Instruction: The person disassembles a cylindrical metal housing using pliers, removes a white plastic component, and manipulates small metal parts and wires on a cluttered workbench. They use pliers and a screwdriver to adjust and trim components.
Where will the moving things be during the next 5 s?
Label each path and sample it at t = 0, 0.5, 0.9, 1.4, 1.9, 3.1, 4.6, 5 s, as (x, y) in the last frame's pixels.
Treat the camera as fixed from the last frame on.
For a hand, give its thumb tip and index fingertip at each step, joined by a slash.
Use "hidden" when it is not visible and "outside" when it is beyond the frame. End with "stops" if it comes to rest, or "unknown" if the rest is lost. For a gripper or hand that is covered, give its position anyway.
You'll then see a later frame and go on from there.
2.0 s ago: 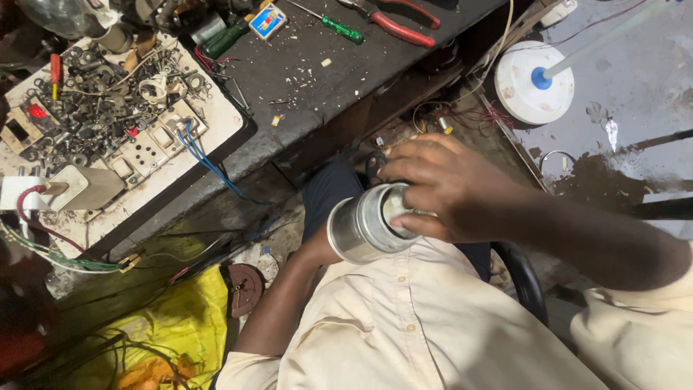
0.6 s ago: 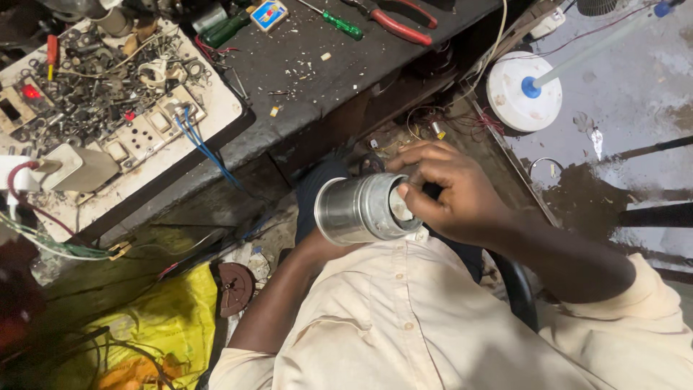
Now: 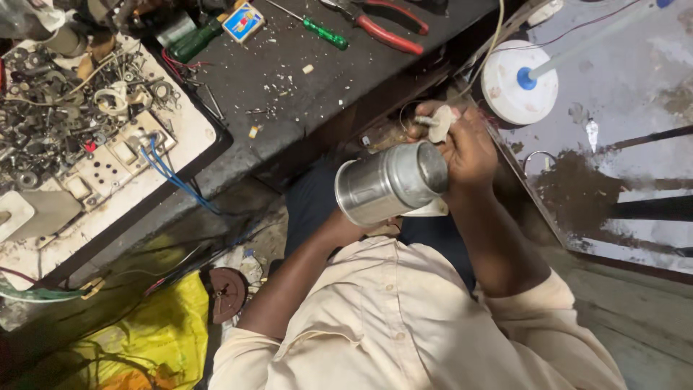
steel mixer jar with white handle: (390, 185) (358, 108) (292, 22) hidden hidden (319, 57) (296, 47) (302, 44)
white plastic coupler with metal shaft: (439, 124) (397, 27) hidden hidden hidden (463, 28) (448, 76) (453, 78)
silver locking pliers: hidden hidden (251, 142) (231, 65) (241, 43) (260, 14) stops
left hand: (392, 223)/(397, 206) (364, 165)/(360, 133) (302, 99)/(299, 87) (275, 86)/(272, 84) (266, 101)/(234, 48) (322, 100)/(248, 29) (295, 82)/(226, 32) (301, 80)/(232, 27)
right hand: (440, 116)/(426, 106) (423, 17)/(417, 13) outside unknown

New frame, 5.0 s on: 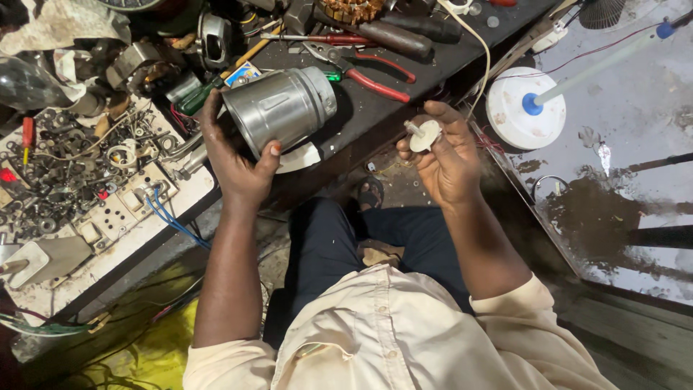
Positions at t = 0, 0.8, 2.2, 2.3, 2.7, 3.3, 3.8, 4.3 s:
steel mixer jar with white handle: (279, 108) (280, 105) (289, 32) (289, 26) hidden hidden hidden hidden
white plastic coupler with metal shaft: (424, 135) (415, 140) (411, 203) (410, 206) (402, 225) (371, 251) stops
right hand: (439, 136)/(431, 112) (421, 142)/(413, 127) (423, 202)/(415, 189) (422, 204)/(415, 190) (414, 219)/(408, 207) (385, 247)/(378, 238) (385, 252)/(380, 242) (381, 253)/(375, 244)

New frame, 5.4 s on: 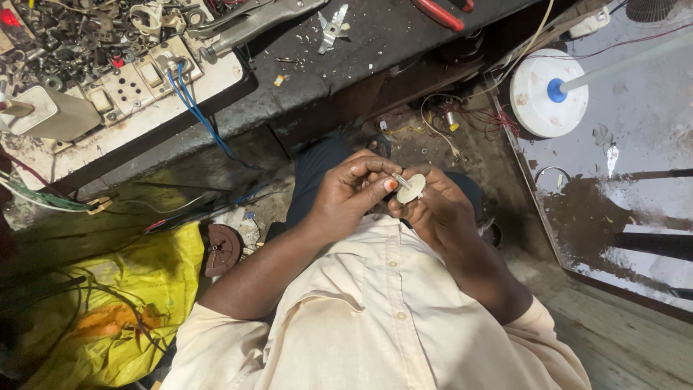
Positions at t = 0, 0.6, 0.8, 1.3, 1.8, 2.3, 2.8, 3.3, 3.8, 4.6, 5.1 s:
white plastic coupler with metal shaft: (410, 188) (409, 172) (412, 177) (417, 178) (419, 179) (405, 184) (346, 156) (260, 192) (263, 202) (289, 196) (292, 180)
silver locking pliers: (260, 17) (260, 17) (260, 17) (260, 17) (260, 17) (260, 17) (260, 17) (260, 17) (286, 35) (317, 131) (319, 135)
left hand: (391, 184)/(397, 174) (392, 182)/(393, 170) (395, 185)/(397, 172) (402, 188)/(402, 175) (403, 187)/(404, 176) (393, 203)/(396, 173) (352, 172)/(348, 140) (243, 193)/(263, 175) (252, 201)/(269, 189) (284, 186)/(294, 186) (314, 175)/(311, 186)
right hand: (423, 187)/(408, 178) (409, 187)/(411, 152) (408, 191)/(415, 156) (411, 196)/(419, 161) (412, 199)/(421, 163) (398, 203)/(406, 165) (370, 181)/(389, 127) (265, 57)/(259, 63) (252, 38)/(250, 49) (318, 150)/(306, 168) (320, 160)/(318, 182)

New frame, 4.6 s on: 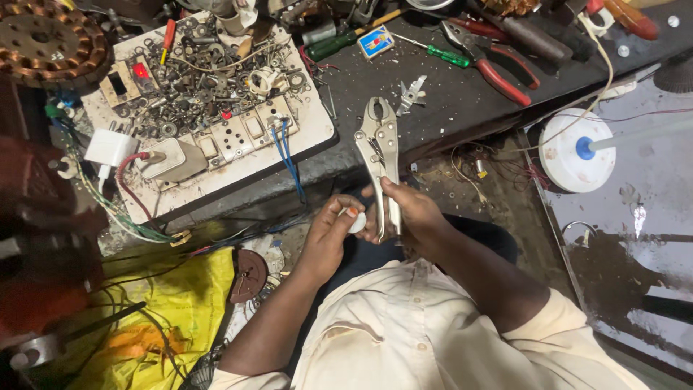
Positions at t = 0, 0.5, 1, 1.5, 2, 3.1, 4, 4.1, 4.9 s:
white plastic coupler with metal shaft: (355, 221) (358, 205) (377, 200) (376, 196) (375, 195) (363, 199) (388, 208) (386, 190) (380, 138)
silver locking pliers: (381, 160) (383, 164) (388, 161) (383, 157) (382, 155) (386, 158) (446, 192) (482, 186) (419, 228)
left hand: (353, 211)/(361, 212) (383, 204)/(375, 213) (387, 176)/(391, 192) (383, 170)/(390, 186) (383, 169)/(388, 183) (372, 174)/(382, 182) (408, 214)/(411, 212) (400, 204)/(404, 183) (363, 139)/(396, 125)
right hand: (389, 181)/(369, 195) (386, 189)/(377, 209) (392, 206)/(382, 225) (391, 193)/(379, 214) (390, 190)/(380, 209) (411, 204)/(373, 186) (445, 284)/(411, 218) (443, 277)/(424, 210) (417, 290)/(397, 261)

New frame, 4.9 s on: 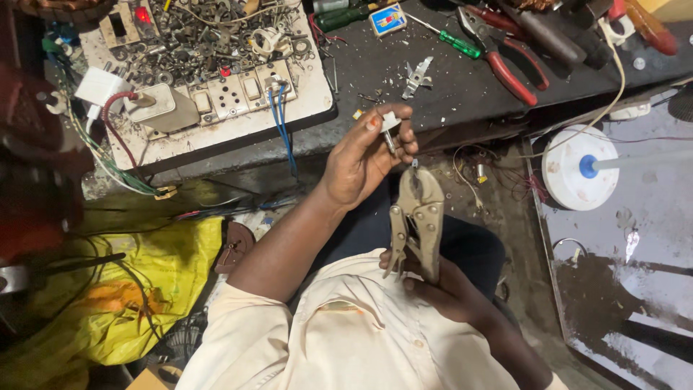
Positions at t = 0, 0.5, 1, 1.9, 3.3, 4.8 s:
white plastic coupler with metal shaft: (389, 122) (401, 135) (401, 134) (402, 134) (399, 137) (412, 138)
silver locking pliers: (417, 222) (409, 217) (411, 215) (412, 211) (409, 212) (419, 202)
left hand: (372, 121)/(406, 112) (386, 132)/(417, 129) (391, 133)/(413, 129) (397, 136)/(415, 132) (391, 137)/(410, 133) (409, 161)/(412, 122)
right hand: (407, 283)/(391, 253) (402, 279)/(387, 255) (404, 273)/(395, 238) (409, 271)/(400, 248) (408, 267)/(398, 241) (404, 239)/(412, 233)

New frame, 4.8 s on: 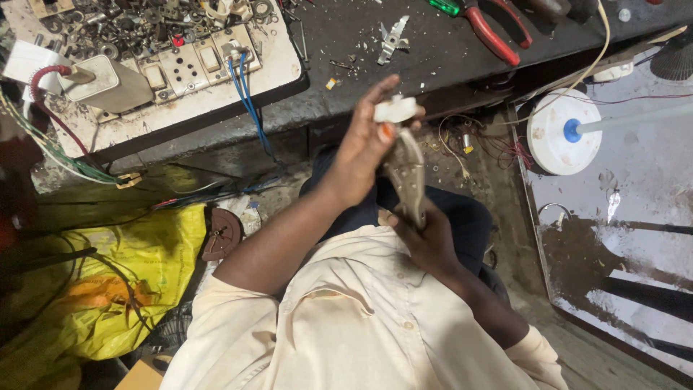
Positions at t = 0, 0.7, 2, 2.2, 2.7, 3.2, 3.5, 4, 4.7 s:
white plastic coupler with metal shaft: (395, 110) (460, 208) hidden hidden (460, 190) (440, 164) (441, 157) (448, 159) (449, 168)
silver locking pliers: (407, 179) (398, 215) (401, 228) (400, 214) (393, 206) (388, 190) (388, 184) (389, 187) (392, 189)
left hand: (391, 135)/(394, 93) (374, 236)/(377, 216) (388, 239)/(395, 221) (377, 222)/(386, 201) (372, 217)/(375, 204) (388, 210)/(381, 201) (388, 204)/(381, 196) (386, 203)/(379, 192) (389, 205)/(384, 196)
right hand: (393, 218)/(401, 212) (450, 256)/(495, 214) (462, 208)/(473, 220) (454, 195)/(475, 199) (458, 214)/(465, 180) (522, 159)/(505, 131) (493, 160)/(492, 109) (444, 179)/(455, 149) (457, 200)/(457, 151)

